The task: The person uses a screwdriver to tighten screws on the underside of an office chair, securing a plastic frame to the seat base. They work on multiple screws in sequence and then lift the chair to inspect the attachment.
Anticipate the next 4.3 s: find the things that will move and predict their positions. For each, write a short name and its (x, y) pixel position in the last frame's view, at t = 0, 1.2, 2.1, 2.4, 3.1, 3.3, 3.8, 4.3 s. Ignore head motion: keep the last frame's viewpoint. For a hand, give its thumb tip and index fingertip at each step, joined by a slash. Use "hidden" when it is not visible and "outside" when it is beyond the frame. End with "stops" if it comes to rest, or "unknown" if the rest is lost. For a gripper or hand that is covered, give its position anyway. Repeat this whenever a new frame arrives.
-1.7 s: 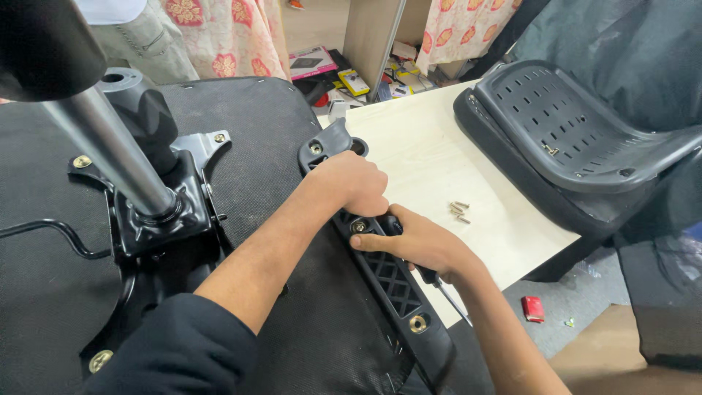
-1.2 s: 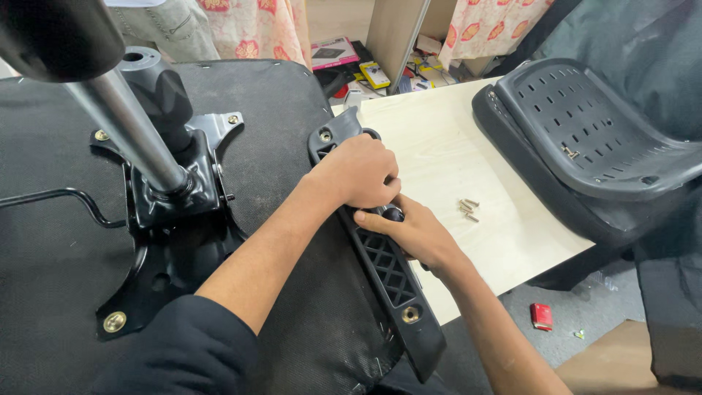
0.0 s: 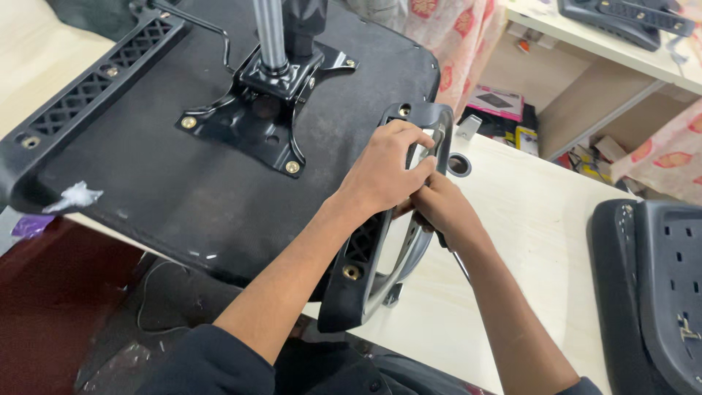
black-handled screwdriver: (445, 241) (406, 144) (349, 124) (378, 118) (368, 120) (370, 126) (370, 128) (363, 128)
black plastic loop armrest: (384, 214) (347, 197) (341, 209) (335, 207) stops
brass screw: hidden (343, 177) (337, 189) stops
left hand: (428, 163)/(426, 147) (348, 192)/(355, 193) (342, 189)/(337, 204) (342, 190)/(331, 201) (344, 189)/(336, 193) stops
right hand: (405, 183)/(399, 194) (368, 137)/(368, 132) (307, 131)/(314, 122) (374, 49)/(381, 83) (377, 51)/(358, 73) (374, 48)/(357, 71) (368, 49)/(352, 76) (370, 65)/(352, 78)

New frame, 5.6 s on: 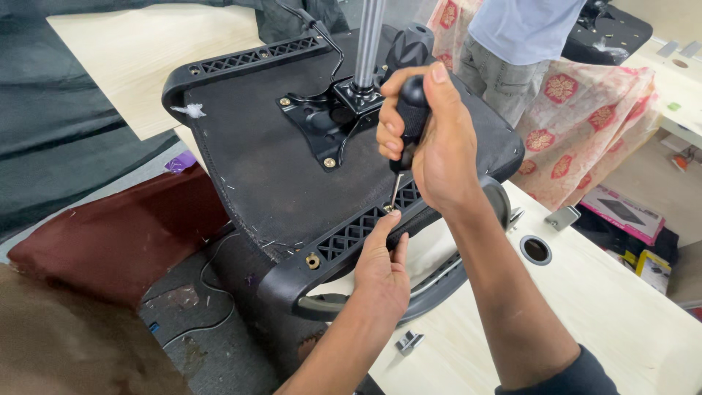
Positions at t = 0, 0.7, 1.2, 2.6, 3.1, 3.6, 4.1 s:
black-handled screwdriver: (408, 134) (422, 134) (429, 133) (433, 132) (440, 122) (441, 127) (432, 141)
right hand: (442, 66)/(396, 89) (458, 61)/(438, 70) (465, 69)/(449, 81) (446, 79)/(453, 70) (477, 57)/(464, 63) (493, 66)/(462, 80) (462, 74)/(456, 100)

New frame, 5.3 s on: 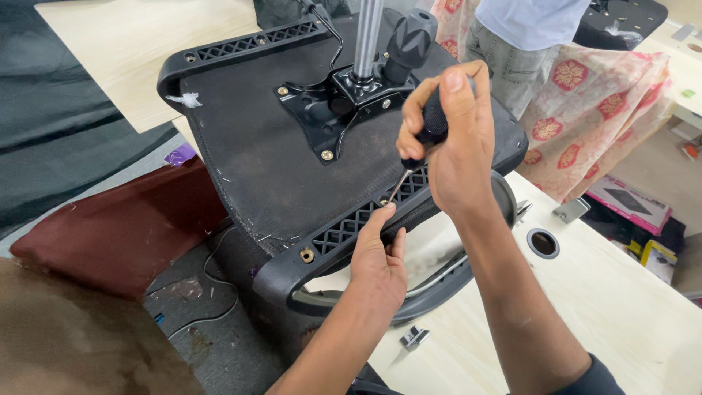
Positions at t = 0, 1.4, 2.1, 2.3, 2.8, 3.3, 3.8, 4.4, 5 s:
black-handled screwdriver: (423, 137) (415, 134) (417, 134) (420, 139) (427, 134) (424, 135) (415, 143) (409, 136) (408, 135)
right hand: (464, 74)/(441, 92) (450, 71)/(434, 87) (452, 63)/(437, 82) (462, 80)/(433, 87) (459, 66)/(446, 78) (457, 66)/(432, 103) (461, 82)/(432, 90) (451, 82)/(421, 86) (427, 69)/(421, 80)

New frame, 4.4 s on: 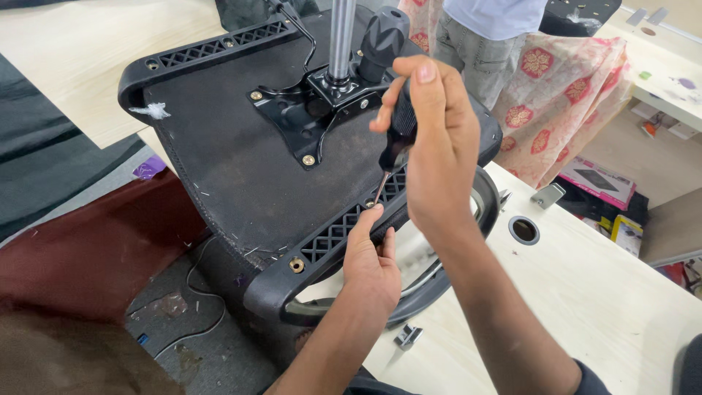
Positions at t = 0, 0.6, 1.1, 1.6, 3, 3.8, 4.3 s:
black-handled screwdriver: (397, 138) (397, 137) (411, 137) (407, 139) (407, 140) (407, 141) (396, 151)
right hand: (437, 82)/(407, 87) (413, 71)/(407, 81) (439, 70)/(421, 104) (446, 83)/(422, 85) (424, 77)/(410, 95) (431, 81)/(409, 112) (431, 98)/(405, 105)

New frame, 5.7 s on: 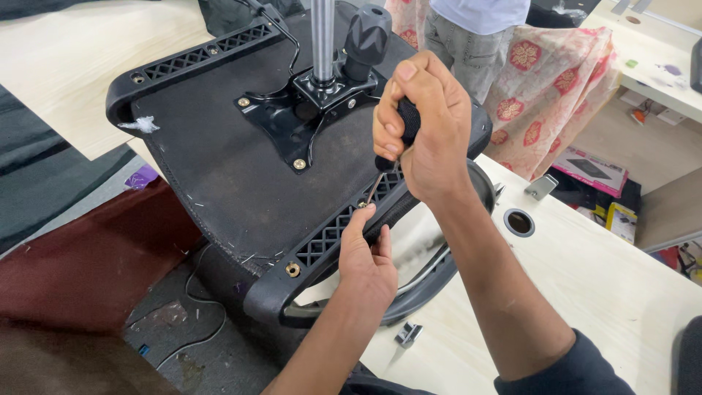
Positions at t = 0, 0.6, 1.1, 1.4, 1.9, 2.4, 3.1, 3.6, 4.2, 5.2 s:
black-handled screwdriver: (397, 138) (473, 246) (417, 255) (409, 252) (411, 247) (414, 247) (417, 255) (439, 203) (449, 137) (401, 119)
left hand: (368, 205)/(365, 211) (370, 200)/(374, 213) (372, 200)/(379, 211) (359, 203)/(366, 211) (362, 205)/(367, 210) (353, 202)/(364, 202) (357, 201)/(360, 204) stops
right hand: (413, 61)/(403, 91) (414, 174)/(424, 204) (396, 174)/(399, 208) (390, 179)/(397, 201) (394, 189)/(401, 201) (399, 188)/(405, 197) (401, 190)/(405, 209) (402, 197)/(417, 213) (466, 63)/(471, 74) (417, 62)/(418, 41)

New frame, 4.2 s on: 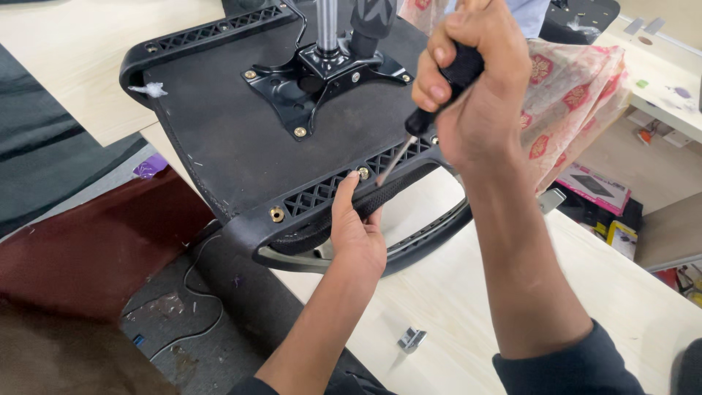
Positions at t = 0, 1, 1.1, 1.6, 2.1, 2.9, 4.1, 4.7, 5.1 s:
black-handled screwdriver: (441, 97) (397, 84) (396, 84) (394, 87) (388, 86) (389, 83) (389, 80) (395, 89) (406, 87)
right hand: (459, 18)/(465, 31) (415, 25)/(417, 4) (410, 30)/(414, 6) (404, 31)/(409, 9) (414, 26)/(410, 5) (410, 15)/outside (401, 41)/(401, 15) (390, 56)/(412, 22) (394, 57)/(411, 23)

